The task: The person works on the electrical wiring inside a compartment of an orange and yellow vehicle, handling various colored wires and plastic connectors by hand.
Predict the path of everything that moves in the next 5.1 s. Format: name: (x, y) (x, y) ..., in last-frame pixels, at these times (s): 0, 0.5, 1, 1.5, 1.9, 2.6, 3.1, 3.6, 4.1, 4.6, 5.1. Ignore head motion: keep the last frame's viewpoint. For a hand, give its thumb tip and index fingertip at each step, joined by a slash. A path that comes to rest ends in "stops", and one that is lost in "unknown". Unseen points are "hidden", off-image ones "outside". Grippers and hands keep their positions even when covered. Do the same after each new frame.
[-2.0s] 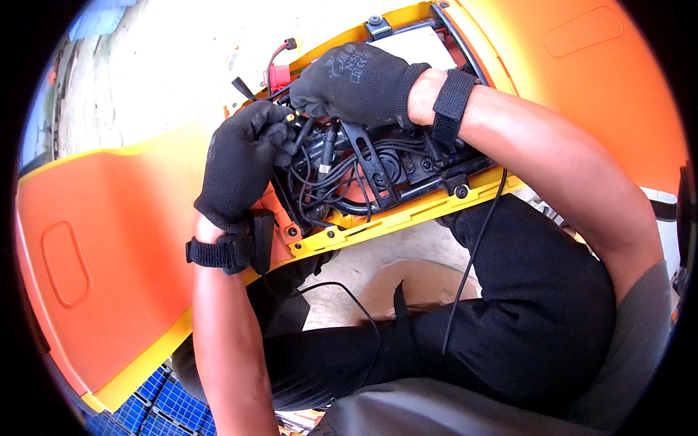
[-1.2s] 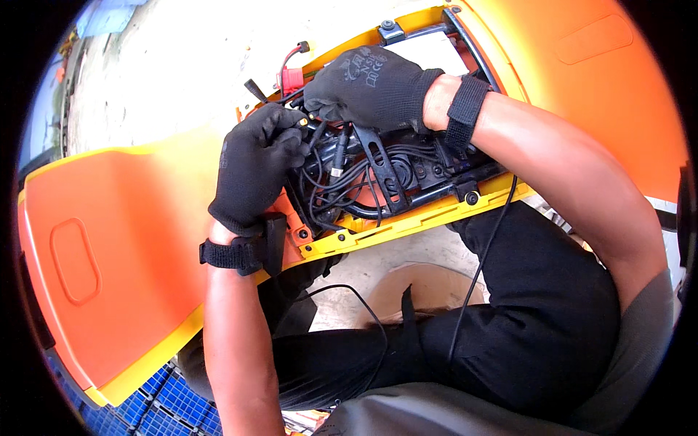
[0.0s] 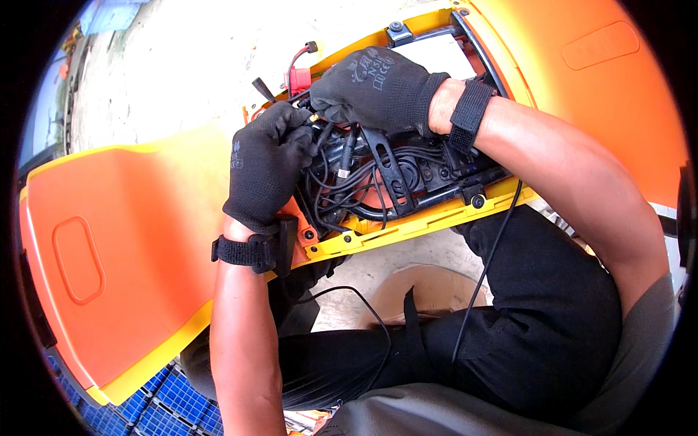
black cable with round socket connector: (322, 117) (321, 116) (320, 116) (321, 118) (323, 122) (326, 122) (330, 114) (334, 105) hidden hidden hidden
left hand: (307, 135)/(307, 129) (305, 137)/(306, 128) (306, 137)/(305, 129) (307, 138)/(308, 131) (306, 135)/(308, 126) (308, 135)/(310, 129) (318, 131)/(320, 114) (304, 135)/(306, 115) (304, 157)/(301, 135) (389, 185)/(348, 139) (381, 175)/(357, 145)
right hand: (334, 112)/(324, 96) (334, 112)/(324, 96) (337, 109)/(324, 98) (338, 109)/(328, 100) (338, 110)/(327, 101) (343, 109)/(330, 105) (346, 111)/(333, 103) (345, 77)/(333, 67) (367, 93)/(354, 82) (455, 207)/(443, 188) (440, 273)/(443, 257)

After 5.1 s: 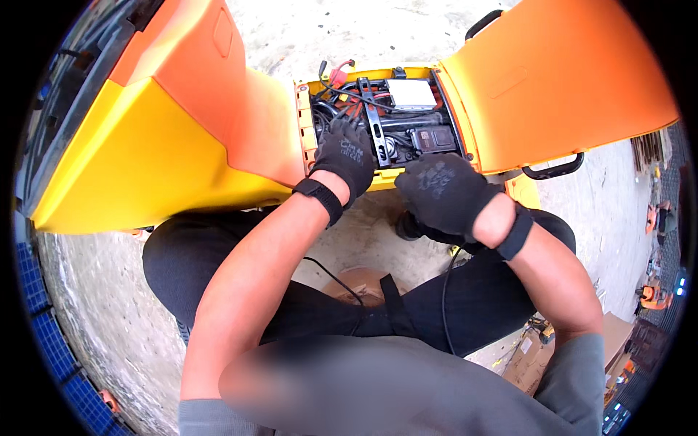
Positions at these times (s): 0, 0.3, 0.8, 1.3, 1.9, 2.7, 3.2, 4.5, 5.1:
long black cable with barrel plug: (323, 70) (323, 70) (323, 70) (323, 70) (323, 70) (323, 70) (325, 72) (391, 93) (436, 31)
left hand: (366, 155)/(354, 133) (364, 152)/(359, 133) (357, 153)/(351, 131) (365, 155)/(360, 144) (368, 128)/(359, 110) (362, 137)/(356, 125) (362, 137)/(355, 127) (355, 111)/(354, 99) (357, 126)/(353, 107)
right hand: (412, 197)/(413, 188) (393, 215)/(396, 204) (401, 355)/(394, 337) (420, 307)/(408, 292) (422, 161)/(419, 155) (343, 106)/(347, 91) (340, 101)/(345, 86) (406, 96)/(406, 95) (440, 27)/(423, 21)

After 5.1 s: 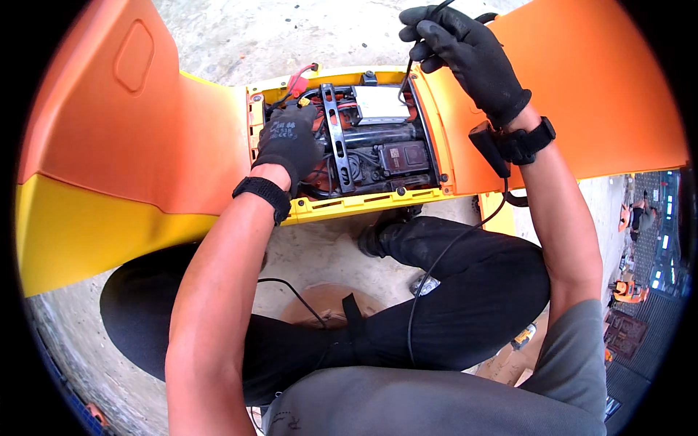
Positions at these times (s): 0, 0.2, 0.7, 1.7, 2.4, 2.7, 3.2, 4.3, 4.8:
long black cable with barrel plug: (420, 35) (388, 21) (420, 62) (362, 50) (352, 123) hidden hidden (343, 125) (340, 108)
left hand: (318, 139)/(313, 117) (313, 135)/(313, 121) (319, 135)/(314, 119) (321, 133)/(314, 121) (316, 130)/(309, 119) (313, 127)/(309, 117) (314, 124)/(313, 118) (305, 120)/(299, 113) (327, 88)/(330, 105)
right hand: (424, 29)/(403, 20) (393, 71)/(374, 57) (431, 13)/(423, 20) (375, 92)/(371, 85) (378, 136)/(365, 134) (370, 126)/(365, 128) (374, 126)/(356, 123) (371, 125)/(354, 121) (365, 127)/(360, 122)

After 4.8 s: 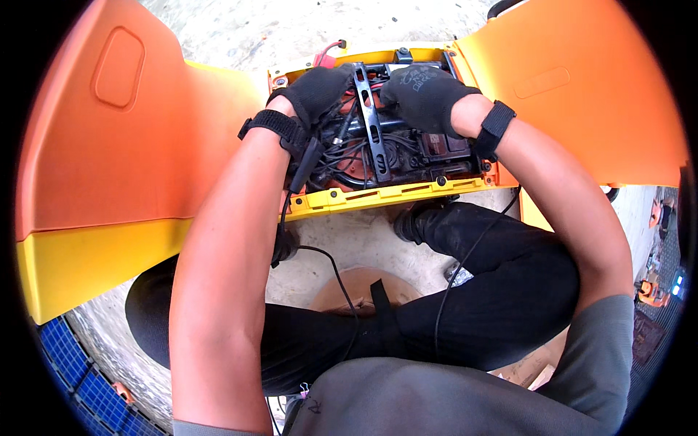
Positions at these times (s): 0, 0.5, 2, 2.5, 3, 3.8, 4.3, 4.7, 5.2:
long black cable with barrel plug: (370, 88) (366, 70) (373, 75) (368, 75) (355, 74) (335, 74) (337, 73) (328, 77) (309, 91)
left hand: (355, 67)/(359, 85) (363, 63)/(362, 92) (383, 76)/(376, 80) (372, 61)/(368, 69) (365, 72)/(366, 70) (324, 90)/(324, 90) (331, 84)/(321, 90) (337, 85)/(320, 67) (327, 93)/(318, 84)
right hand: (398, 108)/(393, 103) (384, 90)/(381, 88) (385, 97)/(384, 91) (387, 93)/(380, 90) (391, 100)/(390, 94) (419, 105)/(418, 99) (423, 98)/(425, 91) (437, 93)/(436, 89) (391, 72)/(392, 65)

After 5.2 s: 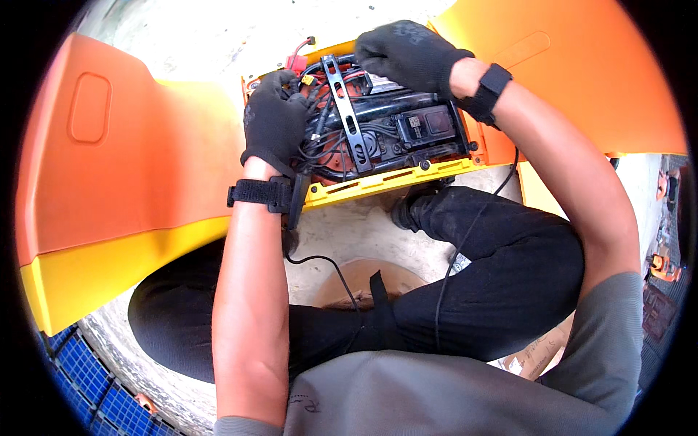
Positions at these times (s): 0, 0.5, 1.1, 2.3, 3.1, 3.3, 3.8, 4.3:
long black cable with barrel plug: (287, 89) (289, 100) (289, 104) (300, 99) (302, 99) (302, 99) (300, 97) (295, 96)
left hand: (304, 89)/(296, 82) (295, 100)/(291, 95) (295, 104)/(291, 101) (299, 112)/(302, 105) (303, 111)/(304, 106) (304, 112)/(304, 107) (302, 112)/(303, 106) (298, 105)/(297, 102)
right hand: (366, 60)/(367, 53) (319, 88)/(307, 86) (318, 93)/(300, 95) (328, 79)/(312, 87) (333, 84)/(313, 91) (331, 83)/(311, 90) (320, 89)/(309, 88) (308, 84)/(301, 83)

